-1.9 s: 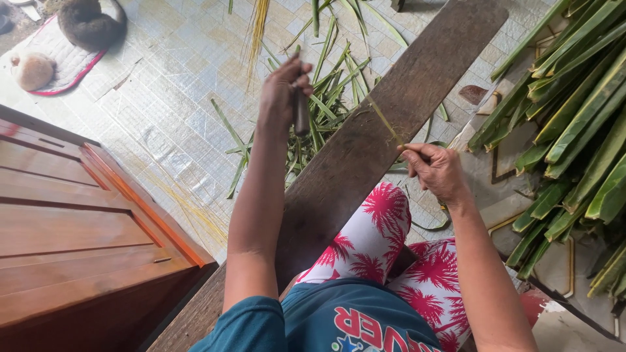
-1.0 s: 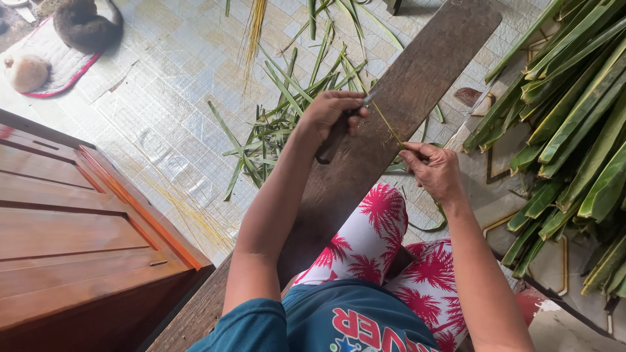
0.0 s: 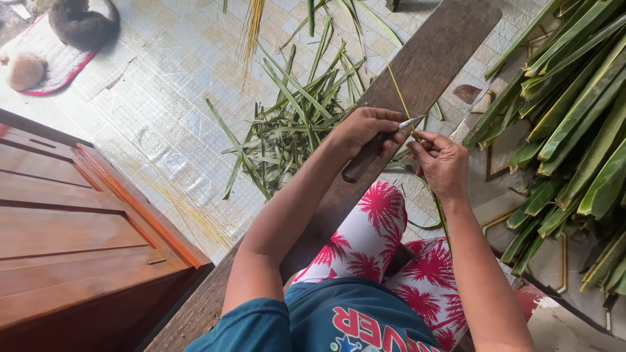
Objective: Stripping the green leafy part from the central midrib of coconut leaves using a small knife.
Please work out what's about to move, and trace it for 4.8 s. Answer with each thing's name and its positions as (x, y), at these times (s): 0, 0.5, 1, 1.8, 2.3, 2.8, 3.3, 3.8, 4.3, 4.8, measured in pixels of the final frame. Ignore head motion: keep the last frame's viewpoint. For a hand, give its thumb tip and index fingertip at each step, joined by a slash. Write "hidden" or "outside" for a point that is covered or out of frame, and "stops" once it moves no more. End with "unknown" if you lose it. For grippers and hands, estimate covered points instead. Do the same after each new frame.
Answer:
small knife with wooden handle: (379, 146) (376, 144) (343, 120) (352, 123) (314, 103) (350, 126) (378, 151) (355, 131) (306, 104) (357, 132)
thin coconut leaf midrib: (412, 130) (409, 132) (407, 134) (403, 134) (400, 142) (417, 132) (408, 135) (400, 136) (394, 142) (422, 131)
left hand: (394, 126)/(402, 117) (393, 129)/(401, 122) (358, 95)/(363, 87) (366, 104)/(372, 97) (323, 71)/(326, 64) (367, 95)/(374, 91) (394, 134)/(400, 128) (371, 113)/(376, 108) (315, 74)/(318, 68) (380, 103)/(385, 94)
right hand: (410, 144)/(416, 134) (409, 147)/(414, 136) (406, 150)/(412, 141) (404, 151)/(409, 143) (400, 153)/(405, 143) (414, 141)/(417, 132) (408, 147)/(408, 137) (406, 150)/(403, 140) (402, 153)/(396, 142) (424, 141)/(415, 135)

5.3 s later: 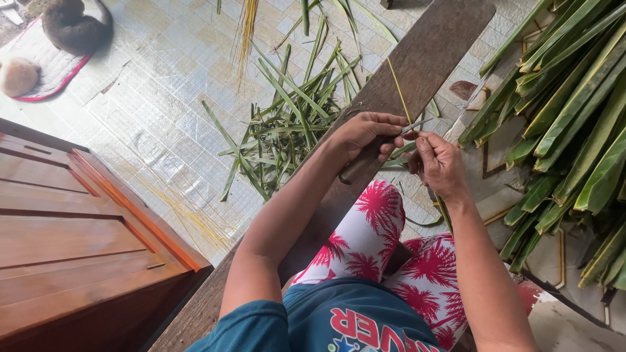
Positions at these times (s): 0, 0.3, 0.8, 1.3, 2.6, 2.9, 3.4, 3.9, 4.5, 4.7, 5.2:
small knife with wooden handle: (379, 147) (375, 146) (357, 131) (373, 149) (307, 106) (262, 84) (371, 146) (370, 141) (335, 115) (330, 111) (295, 96)
thin coconut leaf midrib: (413, 130) (408, 130) (401, 135) (405, 133) (392, 147) (389, 152) (410, 132) (407, 133) (400, 139) (399, 139) (396, 147)
left hand: (395, 129)/(404, 121) (392, 131)/(400, 124) (371, 109)/(377, 102) (390, 132)/(396, 127) (319, 75)/(322, 69) (250, 53)/(251, 45) (391, 127)/(399, 120) (387, 122)/(394, 117) (353, 92)/(357, 84) (346, 86)/(351, 79) (301, 62)/(307, 59)
right hand: (419, 136)/(406, 136) (414, 141)/(403, 140) (410, 145)/(396, 147) (412, 143)/(401, 143) (402, 156)/(390, 157) (400, 165)/(388, 166) (418, 139)/(404, 142) (418, 143)/(407, 149) (413, 148)/(400, 154) (412, 149)/(400, 155) (405, 157)/(395, 164)

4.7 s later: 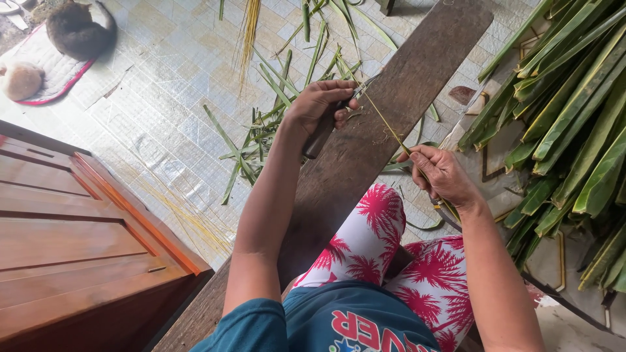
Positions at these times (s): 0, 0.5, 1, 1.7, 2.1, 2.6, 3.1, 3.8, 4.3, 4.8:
small knife with wooden handle: (333, 115) (297, 100) (259, 88) (301, 112) (279, 108) (327, 116) (339, 117) (340, 118) (342, 117) (346, 119)
thin coconut leaf midrib: (401, 144) (398, 151) (396, 153) (400, 175) (511, 264) (445, 189) (424, 184) (412, 180) (408, 181) (416, 182)
left hand: (348, 91)/(353, 83) (304, 67)/(309, 64) (244, 61)/(243, 52) (318, 83)/(312, 86) (280, 71)/(286, 76) (348, 84)/(345, 94) (354, 79)/(357, 89) (353, 79)/(356, 87) (356, 77)/(361, 85) (351, 67)/(362, 87)
right hand: (414, 154)/(402, 160) (407, 161)/(397, 168) (407, 166)/(395, 170) (418, 197)/(409, 193) (529, 278)/(515, 265) (461, 231)/(449, 223) (445, 223)/(447, 214) (440, 222)/(442, 211) (428, 220)/(431, 214) (437, 220)/(422, 223)

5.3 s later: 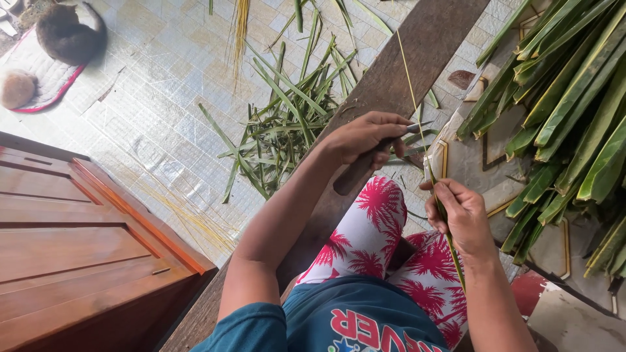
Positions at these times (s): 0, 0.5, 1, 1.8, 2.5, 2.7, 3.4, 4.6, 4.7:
small knife with wooden handle: (373, 156) (362, 141) (360, 156) (371, 140) (378, 146) (381, 145) (378, 144) (335, 118) (330, 114)
thin coconut leaf midrib: (429, 171) (412, 159) (408, 151) (424, 118) (404, 113) (405, 112) (405, 110) (378, 123) (376, 126)
left hand: (402, 129)/(412, 128) (386, 110)/(394, 112) (401, 125)/(404, 131) (387, 115)/(396, 109) (394, 126)/(403, 117) (397, 124)/(404, 115) (396, 120)/(398, 116) (346, 87)/(346, 83) (341, 84)/(342, 80)
right hand: (438, 185)/(421, 186) (421, 168)/(407, 171) (417, 159)/(402, 161) (428, 134)/(419, 132) (406, 131)/(399, 131) (408, 129)/(402, 128) (405, 130)/(403, 127) (393, 153)/(389, 146) (392, 154)/(387, 148)

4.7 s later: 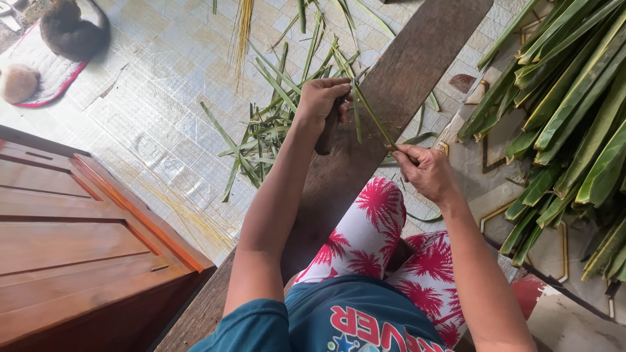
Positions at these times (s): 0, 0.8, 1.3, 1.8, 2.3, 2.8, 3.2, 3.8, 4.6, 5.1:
small knife with wooden handle: (334, 114) (367, 139) (388, 155) (383, 148) (359, 129) (316, 104) (318, 105) (364, 149) (360, 143) (339, 112)
thin coconut leaf midrib: (379, 127) (405, 115) (412, 115) (405, 112) (389, 117) (384, 144) (405, 130) (437, 117) stops
left hand: (345, 84)/(346, 81) (338, 79)/(331, 48) (406, 130)/(408, 121) (398, 123)/(400, 116) (369, 98)/(370, 94) (317, 71)/(317, 67) (324, 67)/(326, 57) (389, 130)/(388, 136) (385, 119)/(388, 127) (339, 72)/(349, 73)
right hand: (395, 155)/(390, 149) (403, 137)/(403, 128) (409, 133)/(412, 121) (405, 135)/(410, 126) (398, 142)/(399, 131) (396, 168)/(399, 156) (414, 161)/(418, 148) (434, 137)/(429, 132) stops

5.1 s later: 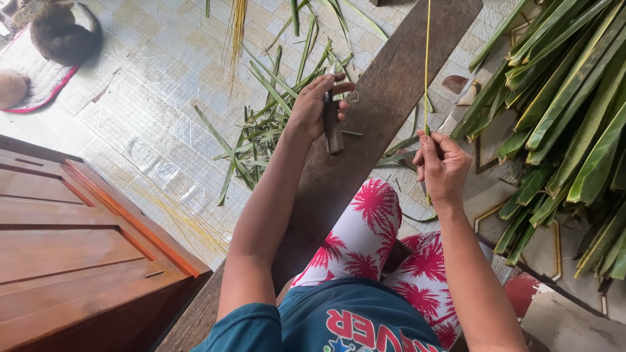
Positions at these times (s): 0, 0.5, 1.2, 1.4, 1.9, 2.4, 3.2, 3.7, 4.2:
small knife with wooden handle: (331, 113) (362, 136) (358, 133) (358, 133) (358, 130) (372, 151) (366, 148) (329, 113) (366, 150)
thin coconut leaf midrib: (426, 115) (393, 118) (385, 116) (384, 115) (385, 117) (401, 118) (394, 121) (380, 129) (399, 118)
left hand: (329, 73)/(339, 74) (379, 111)/(390, 101) (374, 109)/(383, 109) (372, 108)/(381, 109) (371, 105)/(381, 103) (388, 126)/(397, 119) (385, 129)/(391, 123) (337, 83)/(338, 75) (388, 123)/(392, 112)
right hand: (423, 137)/(418, 133) (400, 143)/(397, 141) (422, 127)/(415, 128) (424, 125)/(416, 140) (396, 148)/(398, 145) (404, 141)/(406, 137) (402, 145)/(401, 139) (394, 154)/(392, 146) (400, 143)/(404, 129)

